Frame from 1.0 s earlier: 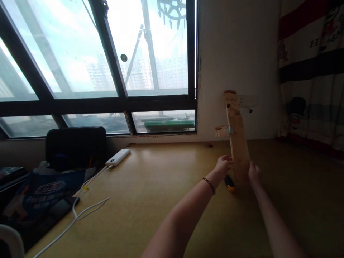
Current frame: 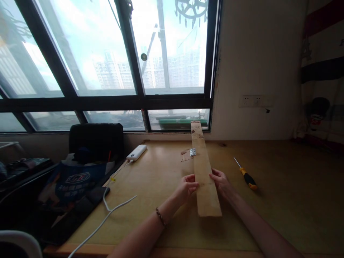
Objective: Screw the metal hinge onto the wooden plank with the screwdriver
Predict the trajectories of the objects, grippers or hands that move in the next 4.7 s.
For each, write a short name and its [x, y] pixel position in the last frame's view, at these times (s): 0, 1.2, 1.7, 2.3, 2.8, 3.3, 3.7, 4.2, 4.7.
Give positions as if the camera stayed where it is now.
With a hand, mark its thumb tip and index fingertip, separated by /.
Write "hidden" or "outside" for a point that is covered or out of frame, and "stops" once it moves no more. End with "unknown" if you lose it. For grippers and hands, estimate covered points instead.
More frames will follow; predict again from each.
yellow and black screwdriver: [247, 176] [247, 176] [247, 176] [247, 176] [243, 172] [246, 173] [233, 166] [232, 164] [242, 160]
left hand: [200, 185]/[201, 175] [203, 189]/[205, 182] [201, 185]/[201, 176] [201, 185]/[200, 175] [195, 177]/[192, 173] [191, 175]/[187, 170] [188, 173]/[184, 171] [185, 167]/[183, 163] [192, 157]/[191, 157]
right hand: [210, 174]/[207, 168] [210, 178]/[206, 175] [208, 176]/[204, 172] [208, 175]/[203, 172] [238, 170]/[238, 166] [246, 173]/[245, 167] [235, 165]/[232, 160] [236, 165]/[233, 158] [235, 156]/[238, 154]

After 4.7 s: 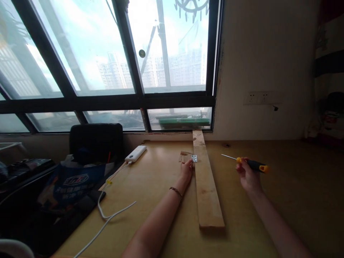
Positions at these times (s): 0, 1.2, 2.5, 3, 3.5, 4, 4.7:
yellow and black screwdriver: [249, 163] [209, 141] [203, 141] [205, 140] stops
right hand: [241, 159]/[244, 157] [205, 140]/[205, 144] [197, 143]/[202, 144] [201, 143]/[203, 140] stops

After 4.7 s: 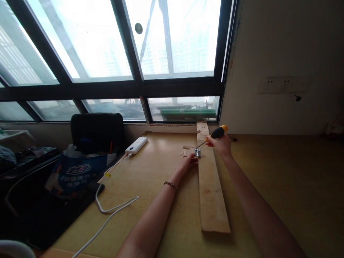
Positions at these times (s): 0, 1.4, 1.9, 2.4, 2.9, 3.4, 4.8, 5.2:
yellow and black screwdriver: [214, 135] [211, 136] [207, 136] [211, 136] [210, 135] [211, 136] [237, 177] [236, 177]
left hand: [195, 154]/[198, 155] [194, 156]/[195, 160] [194, 156]/[195, 161] [194, 156]/[195, 161] [194, 156]/[195, 161] [194, 156]/[195, 161] [195, 156]/[196, 166] [194, 156]/[196, 165]
right hand: [206, 137]/[211, 137] [203, 138]/[208, 138] [200, 140]/[206, 137] [203, 139]/[208, 139] [204, 140]/[206, 135] [203, 141]/[207, 138] [238, 176]/[230, 173] [238, 171]/[229, 163]

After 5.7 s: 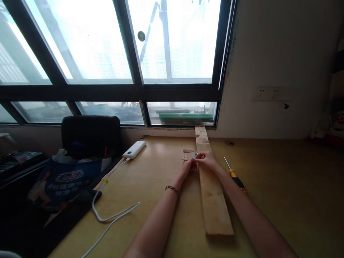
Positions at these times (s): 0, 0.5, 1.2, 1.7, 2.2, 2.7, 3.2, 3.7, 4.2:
left hand: [194, 159]/[196, 166] [194, 159]/[195, 165] [194, 158]/[195, 164] [194, 158]/[196, 163] [197, 155]/[196, 159] stops
right hand: [195, 160]/[196, 158] [196, 159]/[197, 158] [196, 158]/[196, 157] [196, 155]/[197, 155] [199, 152]/[202, 153] [197, 154]/[197, 153] stops

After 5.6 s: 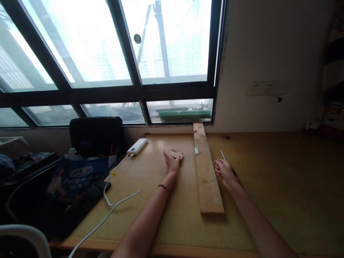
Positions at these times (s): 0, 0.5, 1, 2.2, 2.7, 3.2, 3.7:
yellow and black screwdriver: [231, 168] [231, 168] [231, 168] [231, 168] [228, 167] [229, 166] [221, 143]
small wooden piece: [176, 155] [165, 157] stops
bunch of screws: hidden [217, 166] [210, 167] hidden [171, 156] stops
left hand: [178, 157]/[170, 151] [165, 158]/[158, 159] [212, 169]/[212, 166] [174, 154]/[172, 153] [199, 150]/[196, 153] [197, 150]/[196, 154] [196, 150]/[196, 152]
right hand: [215, 161]/[217, 163] [218, 157]/[217, 160] [217, 155]/[207, 159] [218, 155]/[213, 156] [226, 167]/[226, 162] [229, 166]/[226, 160] [220, 146]/[221, 135]

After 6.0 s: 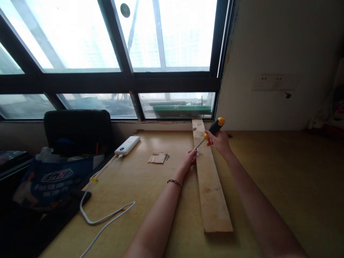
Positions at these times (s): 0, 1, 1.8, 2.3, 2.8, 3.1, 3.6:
right hand: [205, 131]/[210, 138] [208, 128]/[212, 136] [206, 134]/[209, 137] [208, 132]/[211, 138] [207, 134]/[209, 140] [207, 133]/[209, 140] [201, 137]/[205, 141]

